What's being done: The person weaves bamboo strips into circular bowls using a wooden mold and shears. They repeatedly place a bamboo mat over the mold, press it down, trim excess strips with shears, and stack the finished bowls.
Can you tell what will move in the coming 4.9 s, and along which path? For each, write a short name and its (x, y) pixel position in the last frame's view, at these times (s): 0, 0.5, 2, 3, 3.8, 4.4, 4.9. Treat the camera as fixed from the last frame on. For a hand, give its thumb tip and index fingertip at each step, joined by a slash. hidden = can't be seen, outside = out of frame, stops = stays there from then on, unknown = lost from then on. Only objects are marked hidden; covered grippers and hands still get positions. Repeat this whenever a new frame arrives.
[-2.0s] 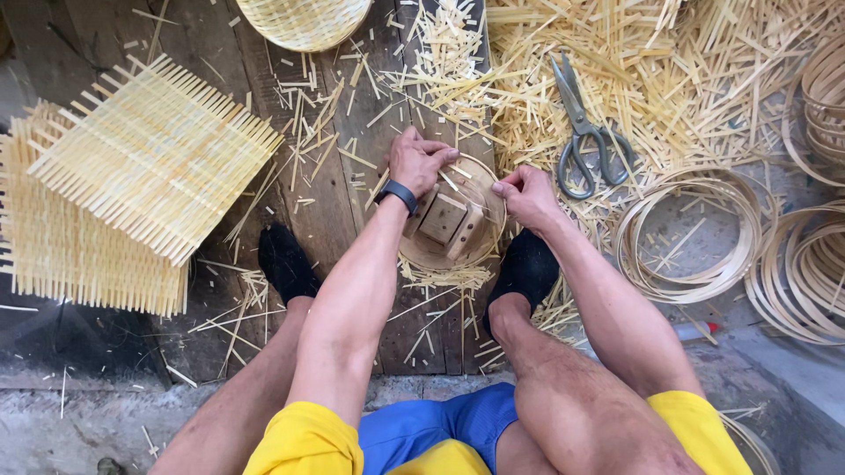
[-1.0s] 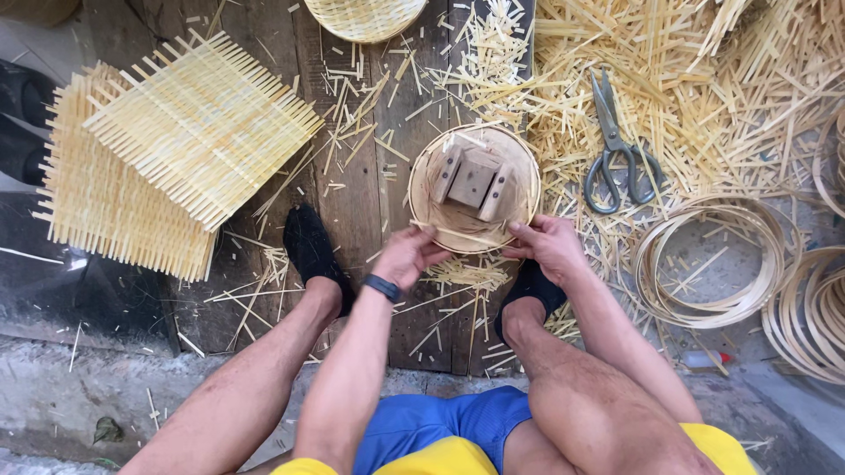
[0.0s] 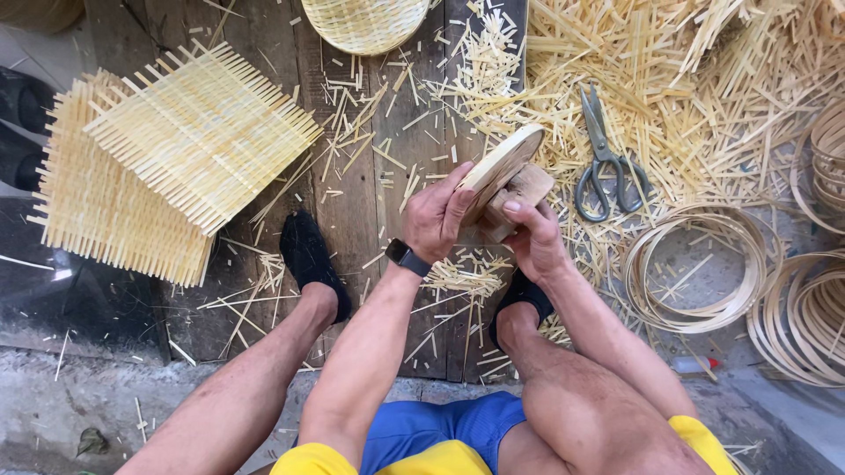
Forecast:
round wooden mold with handle: (512, 187) (517, 203) (594, 211) (471, 180) hidden hidden hidden
woven bamboo bowl: (494, 166) (457, 172) outside outside stops
square woven bamboo mat: (203, 135) (203, 135) (203, 135) (203, 135) (464, 176) stops
left hand: (471, 189)/(471, 162) (405, 159)/(422, 164) (369, 43)/(384, 25) (412, 165)/(407, 155) (460, 265)/(477, 239) (402, 185)/(395, 172) (386, 174)/(357, 158)
right hand: (514, 205)/(505, 180) (555, 213)/(524, 185) (622, 225)/(614, 196) (534, 176)/(508, 170) (525, 194)/(534, 179) (534, 193)/(550, 172) (740, 301)/(784, 309)

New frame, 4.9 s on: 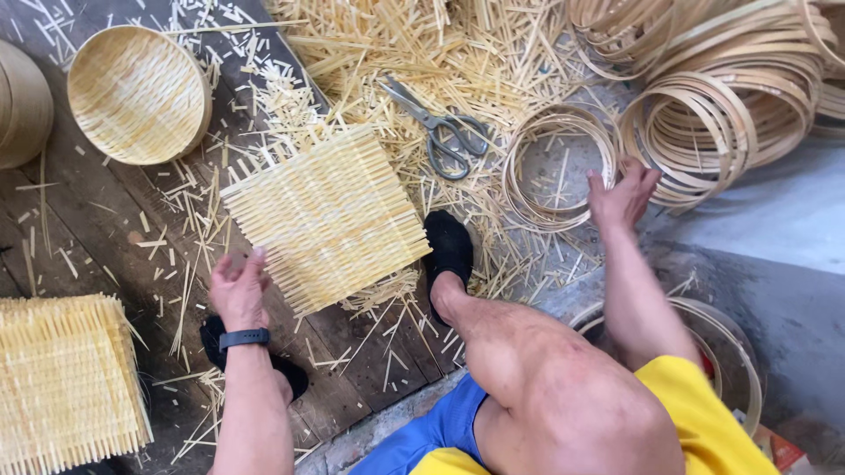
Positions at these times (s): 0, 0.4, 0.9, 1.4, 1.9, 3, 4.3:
thin bamboo hoop: (562, 165) (453, 129) (276, 253) (275, 241) (322, 219) (330, 215) (326, 213)
left hand: (260, 258)/(232, 261) (266, 217)/(275, 205) (160, 240)/(199, 246) (141, 253)/(173, 279) (264, 245)/(257, 243) (284, 245)/(277, 246) (284, 176)/(283, 170)
right hand: (593, 177)/(623, 163) (533, 156)/(525, 143) (355, 286)/(337, 262) (301, 144)/(337, 179) (358, 183)/(362, 169) (361, 183)/(366, 171) (327, 281)/(296, 247)

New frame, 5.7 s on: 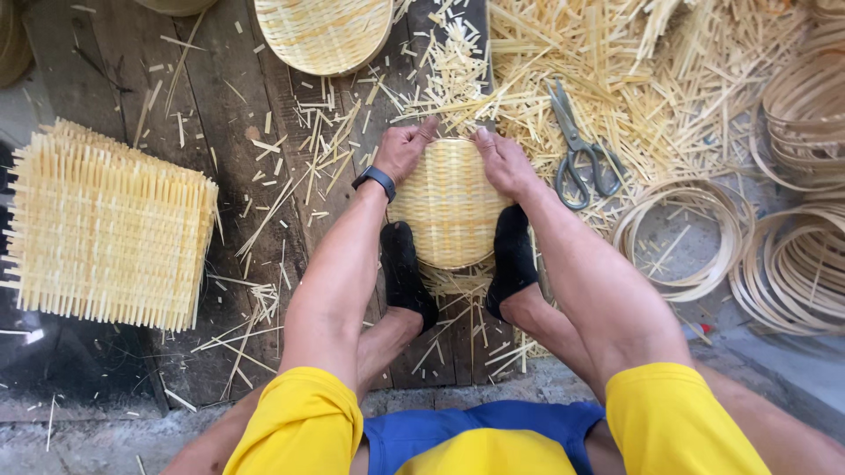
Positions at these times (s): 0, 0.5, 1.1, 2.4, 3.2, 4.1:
round wooden mold with handle: hidden (463, 181) (456, 208) (479, 218) (466, 215) (470, 223)
square woven bamboo mat: (449, 198) (466, 175) (456, 205) (473, 225) (461, 218) (465, 227)
large metal shears: (578, 145) (578, 145) (579, 177) (538, 185) (542, 180) (530, 176)
left hand: (440, 128)/(428, 153) (441, 230)/(459, 213) (481, 227)/(433, 166) (487, 253)/(487, 188) (505, 224)/(472, 175) (480, 268)/(507, 217)
right hand: (481, 128)/(477, 137) (657, 203)/(665, 197) (576, 220)/(590, 200) (564, 199)/(584, 183) (557, 197)/(582, 176) (552, 191)/(572, 168)

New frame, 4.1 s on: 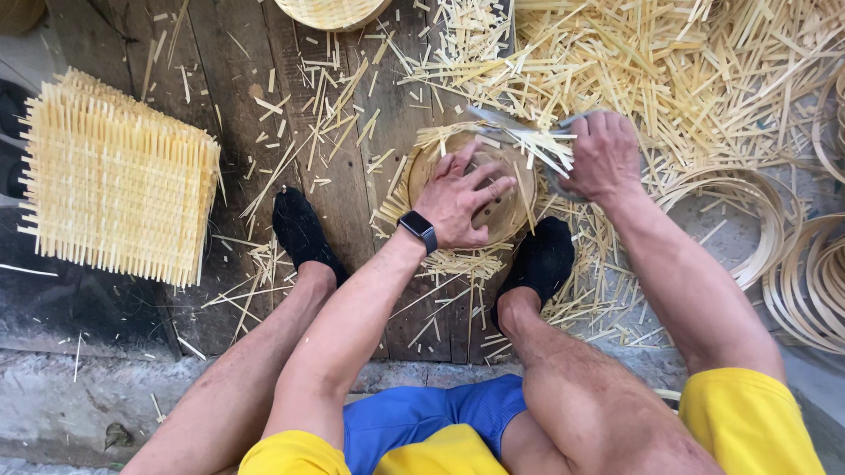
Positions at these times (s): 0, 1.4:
square woven bamboo mat: (467, 191) (458, 175)
left hand: (480, 234)/(512, 183) (500, 203)/(450, 144)
right hand: (567, 161)/(590, 137) (581, 149)/(596, 148)

